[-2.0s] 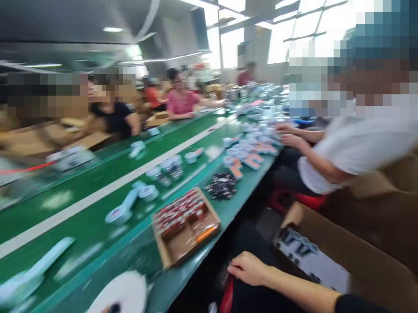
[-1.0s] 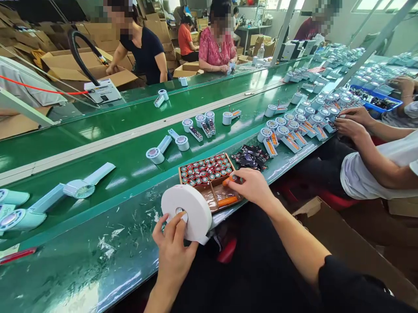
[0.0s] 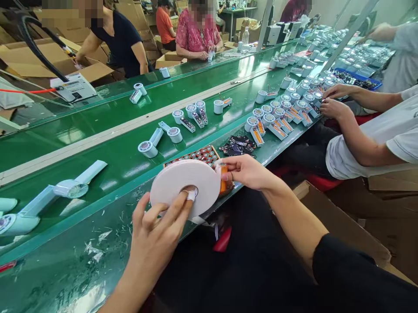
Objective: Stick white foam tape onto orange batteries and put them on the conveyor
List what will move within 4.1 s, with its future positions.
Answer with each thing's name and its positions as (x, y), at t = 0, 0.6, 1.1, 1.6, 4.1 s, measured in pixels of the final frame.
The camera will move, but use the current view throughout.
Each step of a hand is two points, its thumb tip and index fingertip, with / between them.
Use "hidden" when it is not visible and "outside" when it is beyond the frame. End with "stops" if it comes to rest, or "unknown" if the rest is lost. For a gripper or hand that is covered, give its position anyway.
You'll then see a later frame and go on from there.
white foam tape roll: (185, 190) (109, 251) (133, 220) stops
orange battery: (223, 181) (293, 151) (271, 146) (198, 131) (211, 129)
light blue fan housing: (172, 132) (172, 132) (183, 139) (191, 145) (210, 129)
left hand: (177, 216)/(193, 199) (119, 234)/(109, 224) unknown
right hand: (219, 182)/(213, 174) (295, 145)/(292, 135) (271, 142)/(271, 133) (199, 135)/(196, 129) (210, 133)/(210, 129)

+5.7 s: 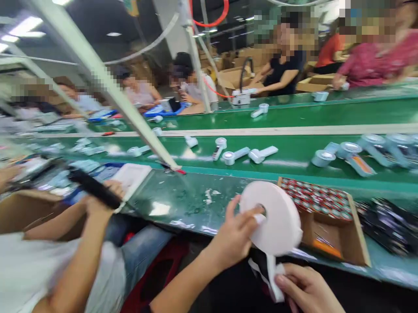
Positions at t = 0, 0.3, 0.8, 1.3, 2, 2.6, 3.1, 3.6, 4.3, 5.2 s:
white foam tape roll: (269, 217) (258, 200) (263, 206) (280, 212) (240, 202) (256, 186) stops
orange battery: (326, 249) (326, 249) (314, 228) (338, 227) outside outside (355, 161) (348, 164) (339, 168) hidden
light blue fan housing: (325, 156) (325, 156) (325, 156) (325, 156) (325, 156) (350, 138) (320, 169) (313, 160) (329, 166) (324, 164)
left hand: (240, 230)/(253, 218) (246, 213)/(250, 208) (258, 226)/(256, 211) (256, 224)/(269, 223) (231, 217)/(227, 205) (356, 149)/(347, 147) (315, 166)/(317, 166) (328, 156)/(327, 156) (335, 157)/(336, 157) (337, 159)/(341, 158)
right hand: (267, 280)/(274, 302) (282, 278)/(279, 264) (318, 228)/(318, 220) (340, 230)/(345, 235) outside unknown

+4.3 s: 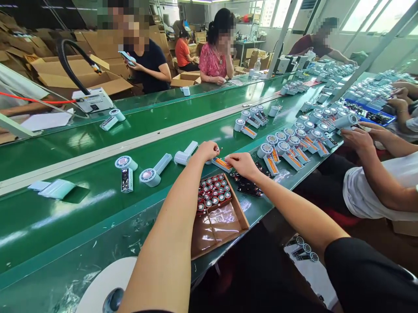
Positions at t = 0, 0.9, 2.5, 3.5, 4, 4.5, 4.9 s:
cardboard battery box: (219, 213) (219, 213) (219, 213) hidden hidden (219, 206) (216, 221)
orange battery: (223, 163) hidden (253, 143) stops
light blue fan housing: (219, 161) (216, 160) (248, 134) stops
light blue fan housing: (155, 172) (155, 172) (123, 238) hidden hidden (132, 222) (132, 222)
light blue fan housing: (185, 155) (185, 155) (145, 222) hidden hidden (152, 207) (152, 207)
cardboard divider: (213, 226) (213, 226) (213, 226) (381, 250) hidden hidden hidden
left hand: (217, 154)/(218, 153) (219, 155)/(221, 153) (139, 247)/(134, 232) unknown
right hand: (226, 157)/(226, 165) (217, 159)/(222, 157) (155, 234)/(144, 215) (412, 277)/(405, 268) unknown

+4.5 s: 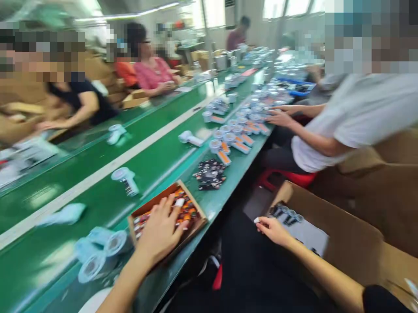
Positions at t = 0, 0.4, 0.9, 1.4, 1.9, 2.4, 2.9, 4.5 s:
white foam tape roll: (97, 303) (97, 303) (97, 303) outside outside outside outside outside
cardboard battery box: (168, 221) (168, 234) (164, 234) (162, 240) (121, 281) (163, 236) (164, 229) (164, 229)
left hand: (185, 229)/(180, 211) (186, 252)/(176, 232) (111, 282)/(118, 268) outside outside outside outside outside
right hand: (252, 222)/(255, 227) (162, 209)/(156, 202) (182, 244)/(186, 244) (158, 289)/(148, 276) (128, 256)/(127, 247) (182, 275)/(189, 264) outside/(163, 298) (194, 185)/(196, 164)

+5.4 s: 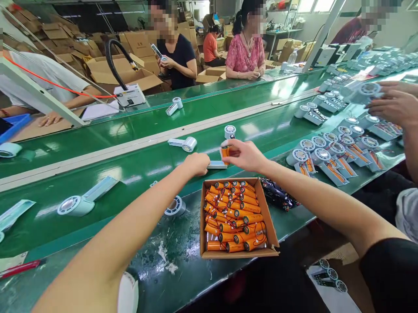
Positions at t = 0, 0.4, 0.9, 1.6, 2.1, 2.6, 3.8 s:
white foam tape roll: (125, 294) (125, 294) (125, 294) (125, 294) (133, 306) outside (204, 280)
light blue fan housing: (210, 164) (211, 169) (215, 168) (228, 136) (261, 144) stops
orange battery: (225, 154) (219, 156) (220, 164) hidden hidden (256, 139) (256, 139)
left hand: (203, 173)/(205, 170) (208, 171)/(209, 168) (213, 158)/(212, 159) (142, 249)/(134, 238) unknown
right hand: (223, 161)/(221, 149) (219, 161)/(217, 152) (220, 170)/(219, 165) (227, 151)/(228, 146) (230, 155)/(233, 144) outside (276, 223)/(268, 199)

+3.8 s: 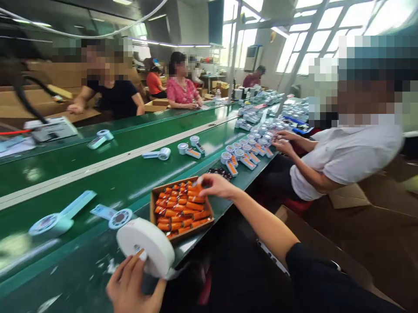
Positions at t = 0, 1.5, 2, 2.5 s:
white foam tape roll: (145, 248) hidden outside outside
light blue fan housing: (159, 154) (168, 148) (170, 156) (172, 165)
orange battery: (196, 189) (259, 201) (260, 205) (261, 209)
left hand: (157, 272)/(150, 257) (173, 149)/(168, 157) unknown
right hand: (198, 198)/(198, 189) (259, 199)/(258, 195) unknown

